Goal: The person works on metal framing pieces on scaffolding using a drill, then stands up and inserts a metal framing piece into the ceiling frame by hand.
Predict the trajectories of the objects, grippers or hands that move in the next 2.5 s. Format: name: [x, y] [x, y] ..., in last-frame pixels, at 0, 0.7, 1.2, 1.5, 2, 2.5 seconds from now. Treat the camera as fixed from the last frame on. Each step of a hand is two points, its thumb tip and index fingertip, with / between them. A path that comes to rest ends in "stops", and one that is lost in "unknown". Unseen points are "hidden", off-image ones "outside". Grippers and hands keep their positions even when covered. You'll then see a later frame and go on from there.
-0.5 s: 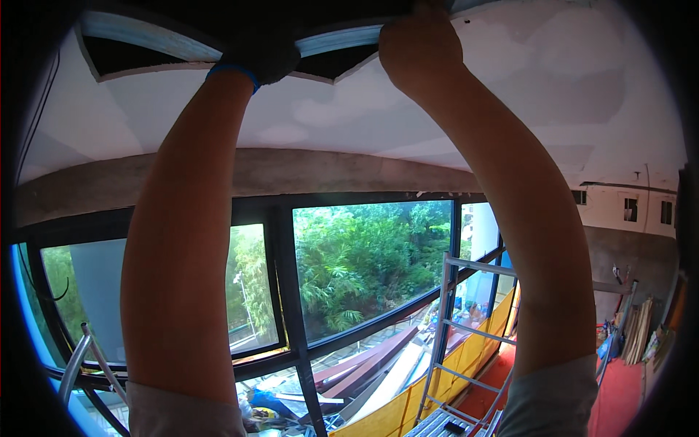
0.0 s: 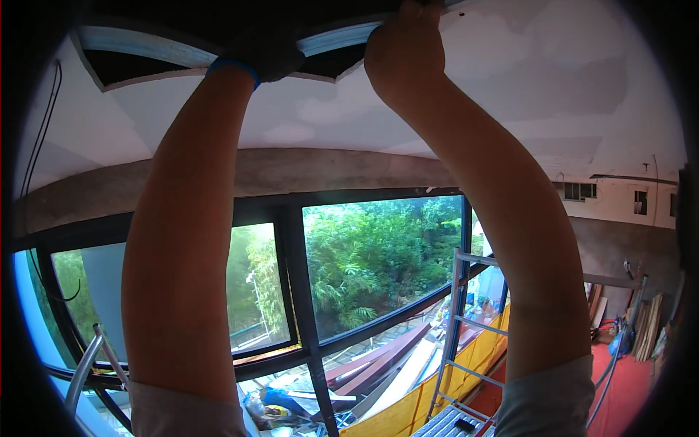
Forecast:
long metal framing channel: [313, 44] [353, 38] [357, 38] [329, 37] [328, 32] [312, 34]
left hand: [297, 50]/[293, 34] [438, 8]/outside [436, 2]/outside outside outside outside
right hand: [387, 50]/[397, 32] [364, 149]/[370, 137] [374, 203]/[380, 181] [379, 198]/[389, 171] [374, 186]/[388, 161] [286, 108]/[302, 84]

